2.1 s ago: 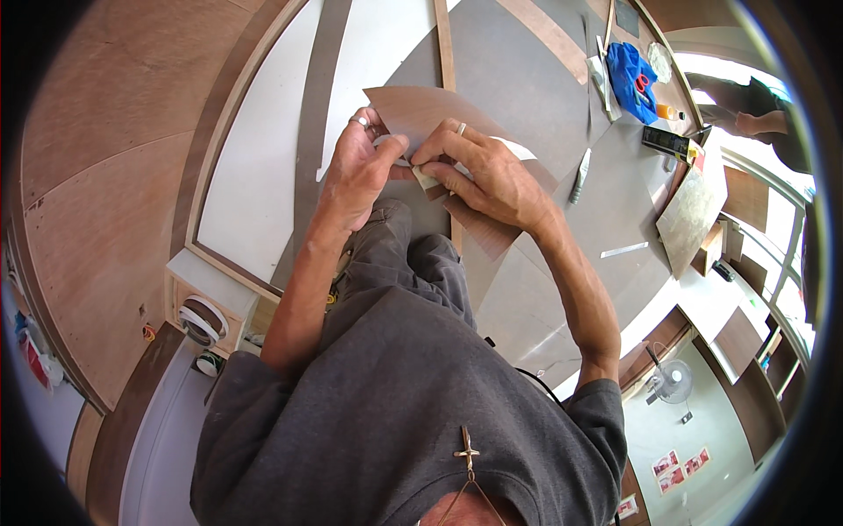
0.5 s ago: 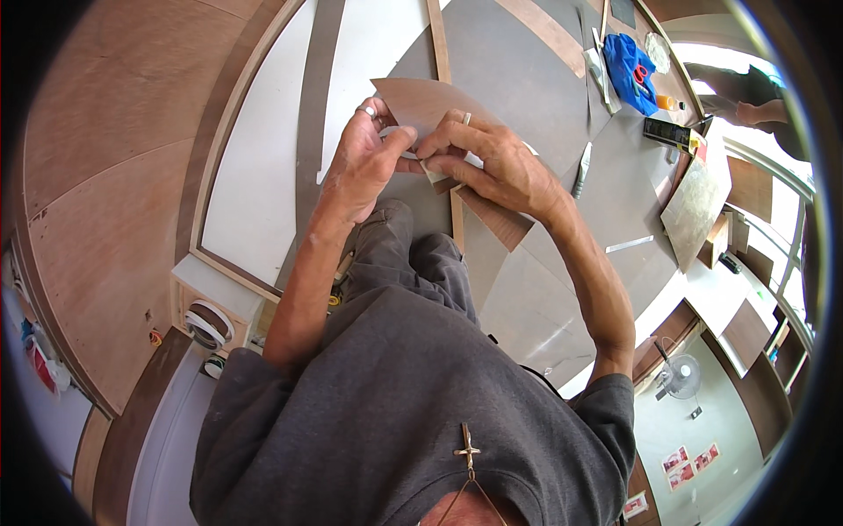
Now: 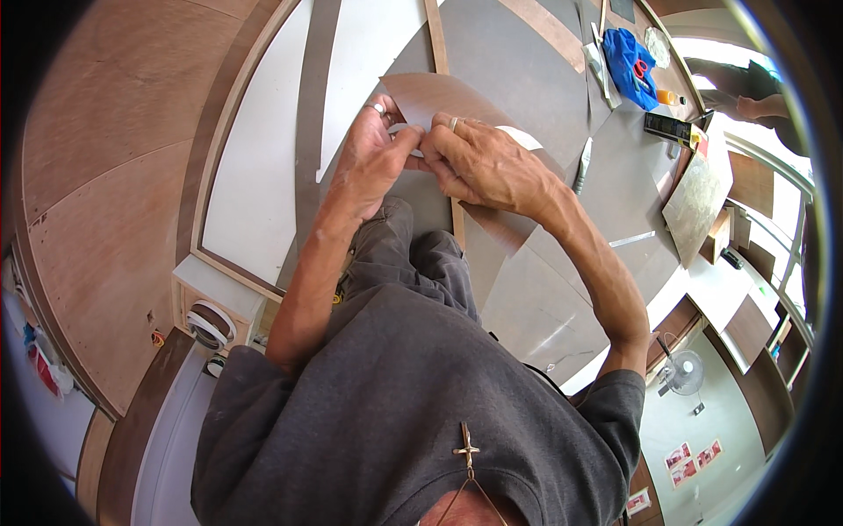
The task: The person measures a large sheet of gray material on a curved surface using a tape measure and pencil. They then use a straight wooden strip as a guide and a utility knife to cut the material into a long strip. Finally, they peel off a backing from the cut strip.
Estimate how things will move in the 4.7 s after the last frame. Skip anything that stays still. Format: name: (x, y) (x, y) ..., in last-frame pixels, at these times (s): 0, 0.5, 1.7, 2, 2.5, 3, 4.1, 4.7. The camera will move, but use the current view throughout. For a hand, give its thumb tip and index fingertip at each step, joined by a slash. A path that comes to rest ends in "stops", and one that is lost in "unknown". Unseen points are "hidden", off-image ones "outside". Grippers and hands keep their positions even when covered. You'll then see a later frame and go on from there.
long wood-grain laminate sheet: (448, 100) (432, 99) (429, 101) (421, 101) (429, 120) (425, 151) (448, 176) (450, 194)
strip of cream masking tape: (519, 137) (431, 164) (441, 165) (427, 158) (431, 181) (460, 172) (525, 108) (554, 123)
left hand: (423, 127)/(421, 110) (408, 123)/(400, 107) (414, 125)/(410, 108) (402, 115)/(398, 97) (409, 148)/(415, 139) (402, 175)/(411, 164) (418, 211)/(420, 196) (392, 247)/(394, 234)
right hand: (437, 165)/(438, 152) (444, 159)/(428, 151) (452, 160)/(447, 149) (434, 158)/(426, 152) (433, 171)/(427, 171) (477, 148)/(470, 151) (558, 90)/(552, 96) (598, 96)/(592, 96)

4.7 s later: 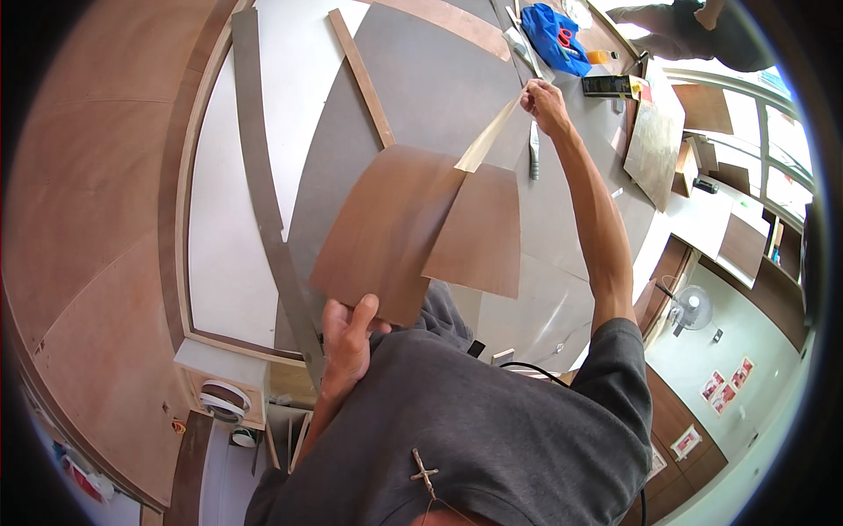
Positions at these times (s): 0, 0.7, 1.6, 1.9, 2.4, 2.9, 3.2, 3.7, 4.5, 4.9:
long wood-grain laminate sheet: (408, 230) (377, 272) (423, 180) (483, 193) (462, 186) (479, 154) (466, 137) (377, 172) (380, 186) (382, 185)
strip of cream masking tape: (486, 137) (505, 176) (535, 178) (466, 186) stops
strip of cream masking tape: hidden hidden hidden hidden hidden hidden hidden (426, 181) (417, 200) (422, 198)
left hand: (368, 296)/(367, 283) (275, 359)/(274, 345) (203, 265)/(211, 256) (231, 155)/(238, 159) (316, 76)/(334, 95) (489, 165)/(453, 127) (491, 161)/(436, 130) (402, 189)/(391, 172) (409, 204)/(394, 185) (415, 207)/(400, 188)
right hand: (529, 82)/(523, 84) (570, 135)/(565, 130) (592, 180)/(593, 174) (553, 180)/(548, 177) (483, 179)/(477, 169) (489, 174)/(490, 163) (469, 188)/(473, 172) (440, 194)/(440, 172) (389, 161)/(380, 161) (387, 152)/(385, 157)

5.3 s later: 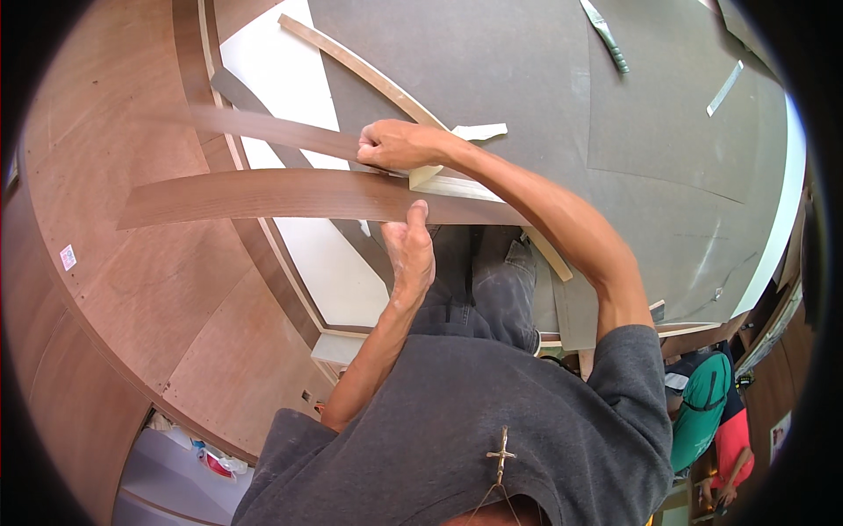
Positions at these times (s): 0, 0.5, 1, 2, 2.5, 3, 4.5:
long wood-grain laminate sheet: (366, 195) (365, 197) (361, 200) (363, 203) (385, 208) (392, 191) (427, 198)
strip of cream masking tape: (432, 181) (418, 186) (409, 187) (389, 190) (395, 191) (440, 188) (504, 197)
left hand: (415, 202)/(413, 191) (405, 207)/(384, 181) (401, 208)/(379, 182) (373, 268)/(346, 232) (338, 211)/(360, 187) (344, 212)/(379, 189) (351, 228)/(386, 204)
right hand: (363, 156)/(376, 161) (376, 152)/(357, 146) (386, 162)/(385, 166) (393, 195)/(386, 180) (397, 194)/(392, 178) (449, 177)/(454, 163) (541, 182)/(546, 173)

